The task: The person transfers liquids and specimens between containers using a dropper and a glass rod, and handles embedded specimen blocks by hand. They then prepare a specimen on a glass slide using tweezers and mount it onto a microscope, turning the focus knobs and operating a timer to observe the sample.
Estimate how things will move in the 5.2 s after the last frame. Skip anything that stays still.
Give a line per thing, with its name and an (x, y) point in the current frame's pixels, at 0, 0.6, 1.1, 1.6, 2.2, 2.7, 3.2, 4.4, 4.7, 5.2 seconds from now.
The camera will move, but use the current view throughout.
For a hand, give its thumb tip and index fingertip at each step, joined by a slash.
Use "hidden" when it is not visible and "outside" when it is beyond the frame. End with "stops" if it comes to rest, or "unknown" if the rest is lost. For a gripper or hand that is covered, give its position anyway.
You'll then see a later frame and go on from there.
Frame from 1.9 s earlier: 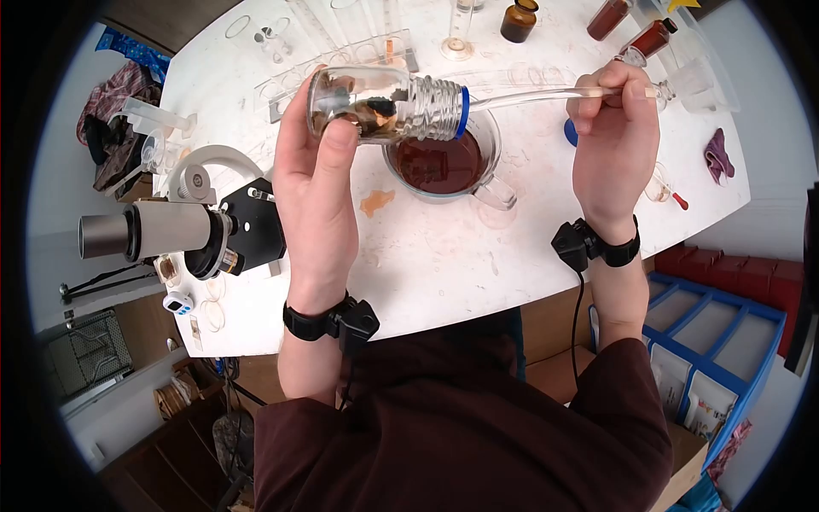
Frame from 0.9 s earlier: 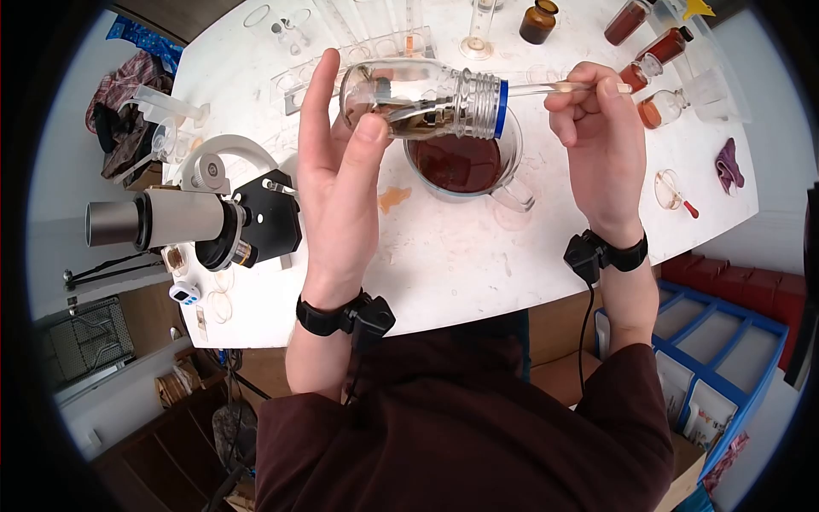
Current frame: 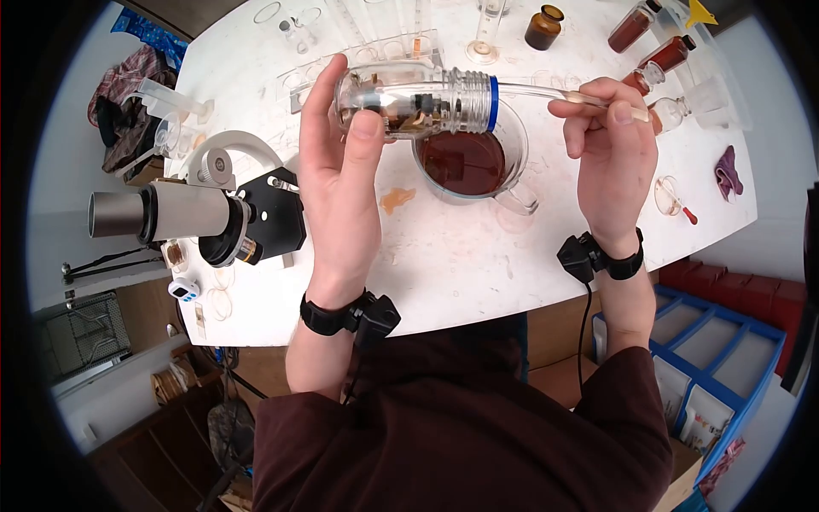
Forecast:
clear glass bottle with blue rim: (415, 100) (419, 102) (409, 101) (418, 103) (435, 105) (420, 100) (431, 108) (434, 110) (431, 106) (437, 108)
glass stirring rod: (522, 88) (543, 97) (554, 97) (534, 100) (520, 98) (531, 91) (533, 104) (542, 110) (538, 99) (538, 103)
left hand: (359, 107)/(337, 65) (377, 114)/(345, 63) (361, 111)/(337, 64) (375, 116)/(345, 63) (380, 127)/(350, 56) (362, 116)/(352, 64) (366, 115)/(357, 65) (367, 116)/(358, 64) (364, 117)/(355, 65) (376, 119)/(364, 69)
right hand: (624, 104)/(581, 86) (645, 93)/(611, 85) (662, 96)/(629, 84) (634, 98)/(594, 84) (607, 89)/(567, 84) (630, 111)/(591, 91) (623, 121)/(583, 101) (642, 106)/(598, 94) (634, 109)/(591, 97) (631, 105)/(589, 93)

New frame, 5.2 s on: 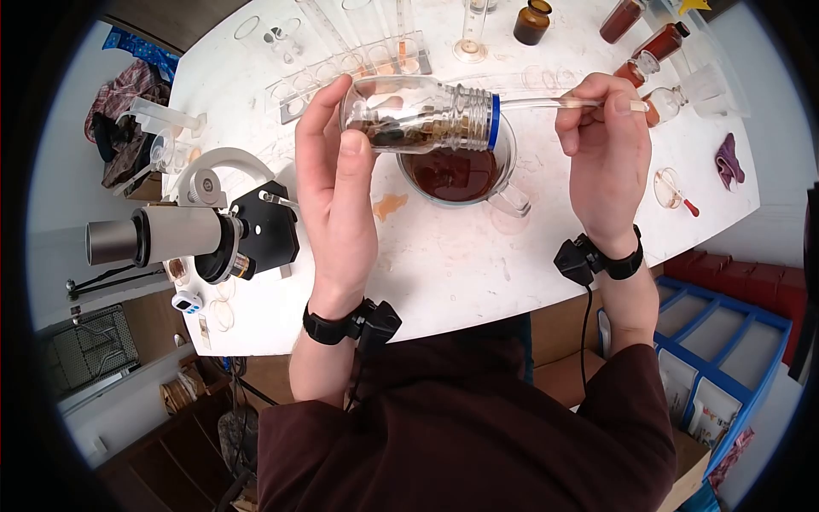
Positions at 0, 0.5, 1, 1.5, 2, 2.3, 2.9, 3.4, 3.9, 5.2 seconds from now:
clear glass bottle with blue rim: (417, 115) (414, 116) (413, 116) (398, 117) (388, 118) (389, 122) (394, 126) (405, 127) (403, 127) (424, 124)
glass stirring rod: (522, 102) (536, 100) (524, 105) (552, 108) (539, 99) (531, 94) (540, 97) (523, 100) (531, 95) (513, 94)
left hand: (355, 132)/(342, 80) (349, 135)/(331, 81) (349, 139)/(327, 84) (330, 141)/(315, 85) (317, 131)/(313, 88) (315, 133)/(312, 88) (337, 148)/(315, 93) (347, 160)/(314, 95) (340, 162)/(302, 98) (370, 157)/(335, 98)
right hand: (622, 99)/(575, 88) (653, 93)/(608, 85) (633, 87)/(588, 86) (671, 104)/(631, 95) (662, 102)/(618, 88) (649, 95)/(605, 84) (654, 79)/(623, 78) (617, 70)/(589, 76) (639, 69)/(614, 74) (597, 76)/(550, 76)

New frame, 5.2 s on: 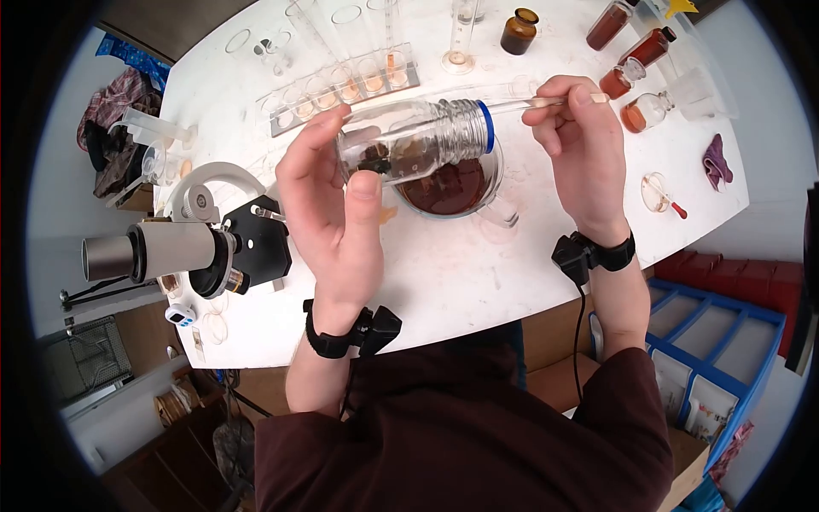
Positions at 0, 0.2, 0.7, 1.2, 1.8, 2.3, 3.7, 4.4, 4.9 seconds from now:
clear glass bottle with blue rim: (412, 141) (419, 142) (415, 136) (412, 138) (391, 141) (396, 145) (382, 138) (366, 142) (390, 143)
glass stirring rod: (499, 108) (499, 112) (500, 103) (508, 104) (500, 103) (497, 108) (501, 104) (506, 107) (482, 105)
left hand: (361, 174)/(326, 116) (379, 173)/(331, 116) (374, 171)/(326, 117) (370, 176)/(320, 120) (341, 177)/(305, 116) (350, 178)/(306, 118) (339, 176)/(288, 118) (304, 173)/(269, 119) (343, 176)/(297, 123)
right hand: (582, 88)/(536, 89) (576, 86)/(529, 92) (594, 78)/(556, 83) (597, 80)/(561, 85) (594, 81)/(565, 84) (588, 79)/(559, 85) (594, 72)/(575, 82) (600, 72)/(579, 83) (575, 76)/(545, 83)

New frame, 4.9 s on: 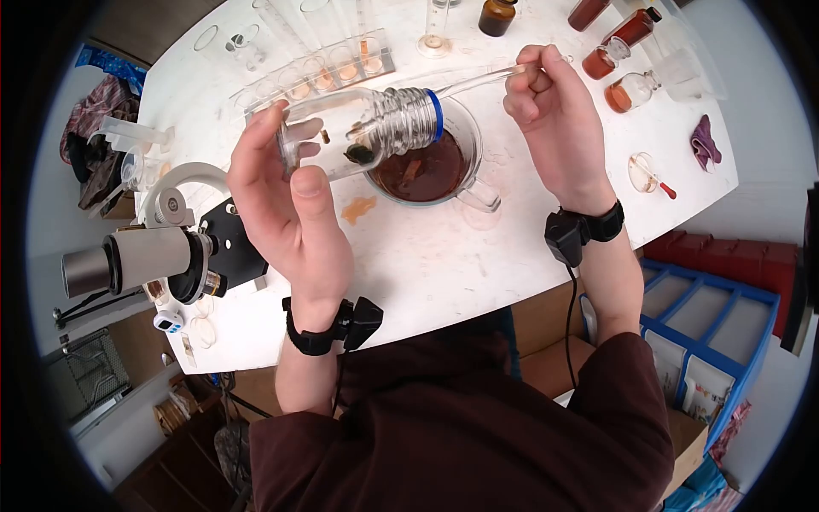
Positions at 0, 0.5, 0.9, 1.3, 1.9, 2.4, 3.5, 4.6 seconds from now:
clear glass bottle with blue rim: (358, 129) (362, 130) (356, 129) (369, 131) (365, 130) (355, 128) (342, 128) (363, 117)
left hand: (309, 167)/(262, 115) (318, 170)/(268, 113) (293, 167)/(261, 112) (323, 170)/(269, 112) (320, 169)/(267, 113) (312, 164)/(259, 113) (277, 166)/(250, 108) (324, 158)/(279, 123)
right hand: (555, 53)/(524, 61) (543, 56)/(508, 69) (544, 52)/(518, 62) (541, 54)/(509, 68) (535, 54)/(510, 68) (540, 55)/(507, 62) (555, 53)/(521, 60) (541, 54)/(513, 64)

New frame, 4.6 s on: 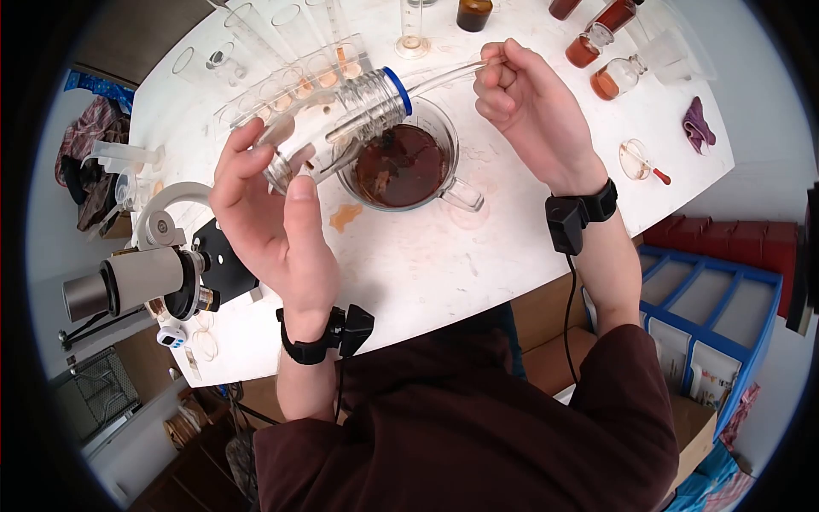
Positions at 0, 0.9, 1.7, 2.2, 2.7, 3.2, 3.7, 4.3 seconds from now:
clear glass bottle with blue rim: (333, 128) (342, 138) (338, 130) (323, 126) (291, 170) (319, 281) (375, 303) (377, 323)
glass stirring rod: (420, 88) (440, 88) (481, 78) (488, 83) (472, 89) (475, 90) (522, 227) (414, 389)
left hand: (298, 172)/(253, 141) (298, 181)/(241, 118) (304, 134)/(247, 72) (247, 130)/(220, 68) (216, 188)/(260, 140) (271, 292)/(324, 275) (319, 302)/(374, 296) (314, 318)/(351, 296)
right hand: (515, 46)/(486, 58) (538, 34)/(505, 45) (551, 33)/(527, 48) (556, 30)/(527, 48) (548, 29)/(519, 48) (556, 27)/(531, 46) (671, 115)/(635, 140) (558, 357)/(508, 308)

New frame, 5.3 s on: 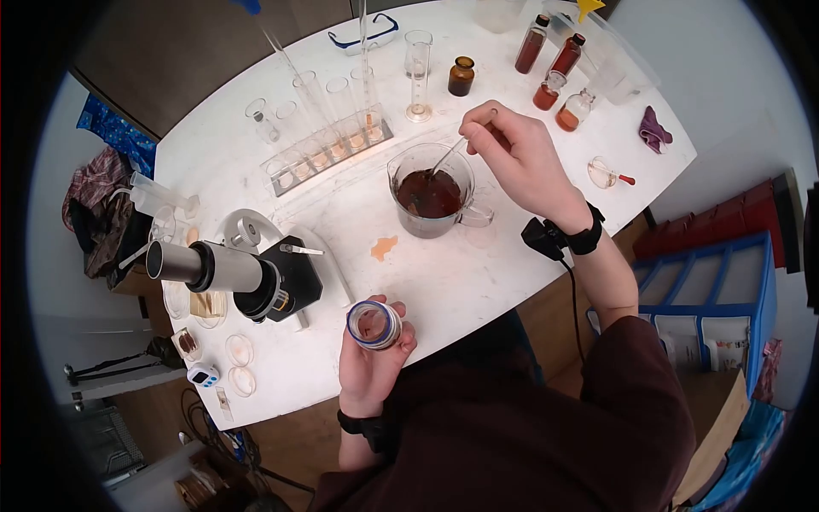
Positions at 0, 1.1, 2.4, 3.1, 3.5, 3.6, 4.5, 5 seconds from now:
clear glass bottle with blue rim: (374, 325) (376, 359) (482, 321) (456, 315) (453, 321) (456, 325) (453, 337) (447, 321)
glass stirring rod: (457, 145) (443, 158) (465, 168) stops
blue screw cap: (529, 151) (529, 151) (529, 151) (532, 153) (508, 276) (501, 288) (488, 312) (477, 289)
left hand: (352, 317)/(379, 297) (348, 388)/(371, 331) (481, 342)/(463, 304) (471, 340)/(447, 295) (466, 349)/(443, 299) (469, 351)/(447, 302) (446, 340)/(474, 309) (453, 343)/(437, 297)
right hand: (470, 130)/(468, 133) (461, 133)/(458, 136) (478, 350)/(473, 307) (529, 169)/(541, 138) (512, 299)/(507, 254) (502, 319)/(492, 272) (507, 344)/(463, 317) (461, 325)/(467, 265)

